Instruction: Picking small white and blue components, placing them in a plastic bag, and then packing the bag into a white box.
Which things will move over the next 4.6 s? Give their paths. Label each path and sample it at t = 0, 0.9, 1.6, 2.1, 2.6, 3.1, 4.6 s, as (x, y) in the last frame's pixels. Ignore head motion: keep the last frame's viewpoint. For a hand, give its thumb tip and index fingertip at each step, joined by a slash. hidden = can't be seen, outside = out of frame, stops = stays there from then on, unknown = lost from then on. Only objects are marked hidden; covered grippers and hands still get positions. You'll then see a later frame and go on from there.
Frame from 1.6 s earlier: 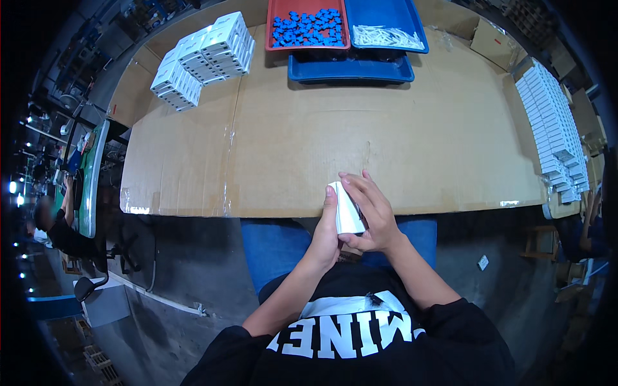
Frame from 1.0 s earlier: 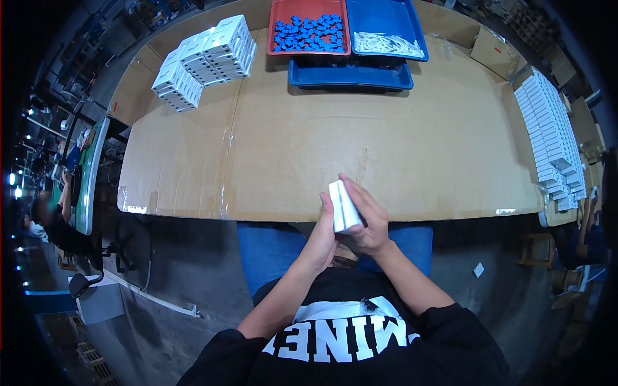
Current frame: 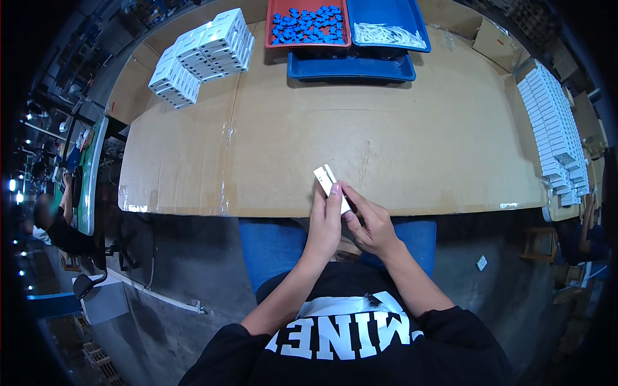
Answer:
white plastic box base with molded compartments: (327, 187) (332, 189) (328, 192) (321, 192) (339, 195) (314, 189) (329, 198)
flat white square box lid: (337, 187) (341, 188) (338, 192) (330, 190) (351, 188) (321, 192) (338, 197)
left hand: (334, 189)/(338, 179) (337, 189)/(336, 174) (332, 190)/(341, 189) (325, 190)/(321, 168) (352, 219)/(327, 161) (293, 200)/(306, 160) (343, 221)/(316, 164)
right hand: (343, 214)/(346, 186) (349, 213)/(347, 187) (347, 215)/(345, 191) (347, 213)/(341, 188) (350, 199)/(343, 181) (325, 219)/(329, 191) (338, 207)/(335, 188)

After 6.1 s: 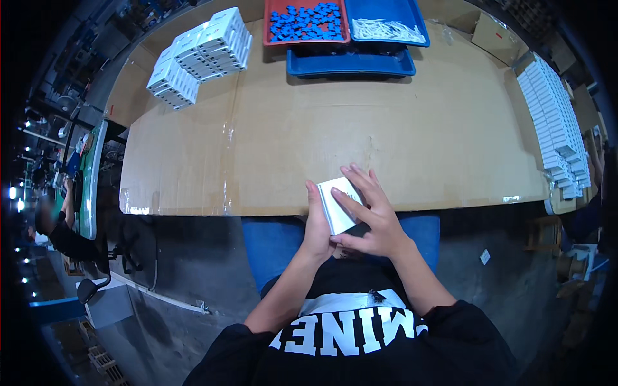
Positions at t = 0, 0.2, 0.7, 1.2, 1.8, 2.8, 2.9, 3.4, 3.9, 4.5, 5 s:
white plastic box base with molded compartments: (325, 207) (337, 211) (346, 200) (320, 189) (322, 192) (320, 193) (322, 192) (331, 186) (324, 189) (325, 194) (332, 197)
flat white square box lid: (341, 205) (351, 211) (361, 199) (335, 192) (336, 196) (330, 193) (331, 192) (340, 181) (332, 190) (335, 197) (343, 197)
left hand: (305, 185)/(344, 175) (322, 182)/(361, 185) (324, 187)/(365, 188) (316, 186)/(326, 163) (320, 185)/(336, 184) (319, 187)/(336, 192) (319, 186)/(337, 193) (343, 206)/(318, 159) (316, 186)/(320, 162) unknown
right hand: (334, 238)/(336, 189) (337, 243)/(345, 191) (354, 238)/(359, 178) (346, 222)/(342, 185) (345, 221)/(342, 189) (340, 216)/(339, 191) (341, 215)/(340, 191) (352, 195)/(343, 184) (336, 215)/(337, 185) (340, 220)/(340, 191) (345, 220)/(346, 193)

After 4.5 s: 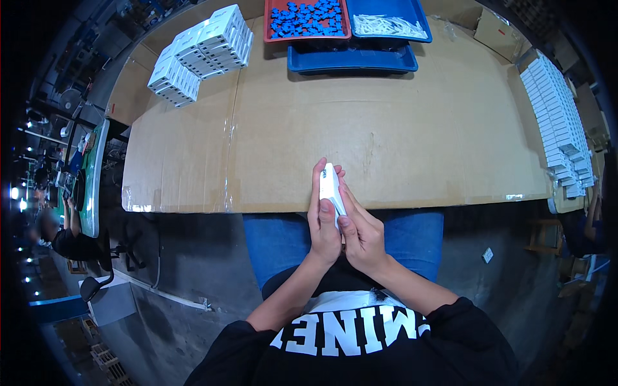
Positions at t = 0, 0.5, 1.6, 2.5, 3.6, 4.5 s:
white plastic box base with molded compartments: (326, 190) (333, 194) (335, 198) (326, 204) (355, 194) (332, 190)
flat white square box lid: (336, 193) (344, 194) (345, 196) (341, 200) (363, 187) (342, 190)
right hand: (341, 216)/(341, 187) (346, 217)/(347, 189) (340, 210)/(339, 185) (342, 234)/(351, 178) (387, 191)/(359, 168) (350, 214)/(349, 188)

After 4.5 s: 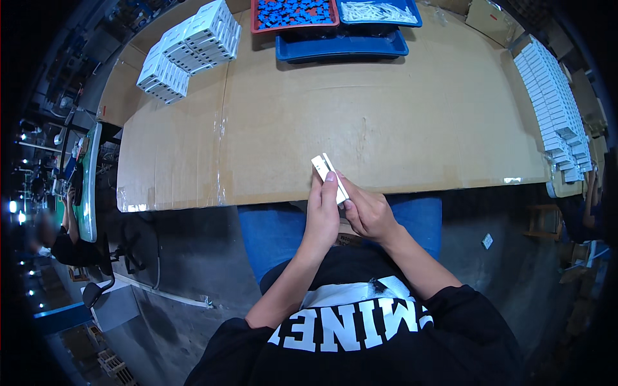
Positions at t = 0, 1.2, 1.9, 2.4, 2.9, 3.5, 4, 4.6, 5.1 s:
white plastic box base with molded compartments: (325, 177) (320, 170) (316, 183) (313, 189) (312, 162) (307, 134) (306, 119) stops
flat white square box lid: (335, 177) (331, 174) (326, 184) (329, 180) (362, 155) (360, 148) (360, 117) stops
left hand: (328, 174)/(332, 164) (323, 172)/(308, 146) (311, 200)/(309, 152) (292, 197)/(302, 152) (285, 159)/(292, 139) (335, 178)/(326, 147) (331, 149)/(315, 120) (333, 151)/(317, 123) (329, 149)/(315, 123)
right hand: (345, 201)/(343, 174) (334, 202)/(333, 170) (334, 210)/(330, 182) (342, 202)/(336, 179) (381, 153)/(383, 138) (362, 174)/(364, 153) (363, 90)/(363, 80) (375, 39)/(380, 39) (391, 45)/(390, 48)

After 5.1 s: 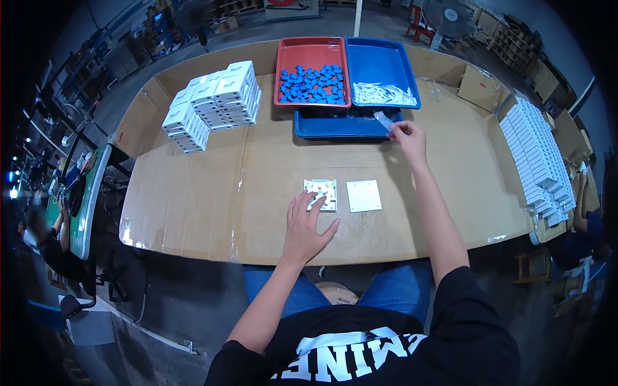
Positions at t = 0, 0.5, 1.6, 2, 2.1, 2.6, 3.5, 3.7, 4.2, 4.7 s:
small clear plastic bag: (384, 122) (353, 218) (343, 234) (344, 228) (347, 234) (356, 263) (358, 264) (359, 266) (354, 257) (348, 249)
left hand: (334, 222)/(324, 199) (346, 217)/(351, 210) (354, 242)/(346, 216) (348, 236)/(342, 214) (352, 241)/(350, 220) (356, 250)/(365, 260) (359, 245)/(372, 254) (357, 250)/(370, 257) (357, 249)/(370, 253) (341, 236)/(365, 241)
right hand: (392, 126)/(391, 129) (367, 221)/(366, 215) (359, 233)/(351, 226) (362, 232)/(360, 221) (370, 229)/(365, 222) (372, 232)/(351, 235) (368, 241)/(346, 245) (361, 247)/(345, 253) (355, 251)/(353, 254) (372, 136)/(366, 136)

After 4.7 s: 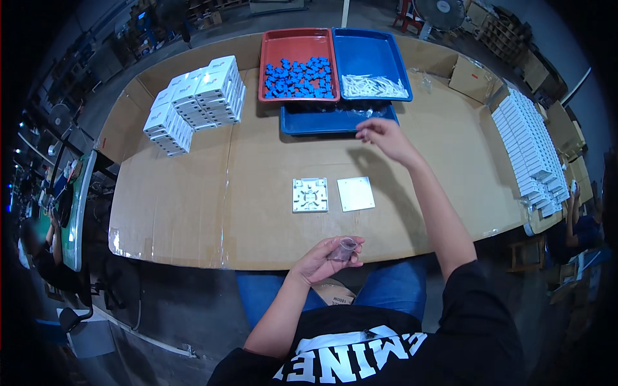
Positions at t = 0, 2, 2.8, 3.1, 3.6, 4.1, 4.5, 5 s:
small clear plastic bag: (343, 250) (349, 235) (350, 237) (348, 245) (346, 249) (349, 233) stops
small metal screw: hidden (359, 219) hidden hidden hidden (343, 243) stops
left hand: (334, 237)/(360, 240) (338, 214)/(361, 220) (340, 222)/(358, 219) (335, 229)/(359, 229) (340, 229)/(357, 224) (338, 217)/(364, 219) stops
right hand: (364, 131)/(358, 131) (366, 216)/(363, 213) (349, 222)/(348, 227) (344, 234)/(342, 233) (339, 239)/(340, 237) (373, 128)/(369, 128) (370, 87)/(368, 81) (365, 90)/(365, 87)

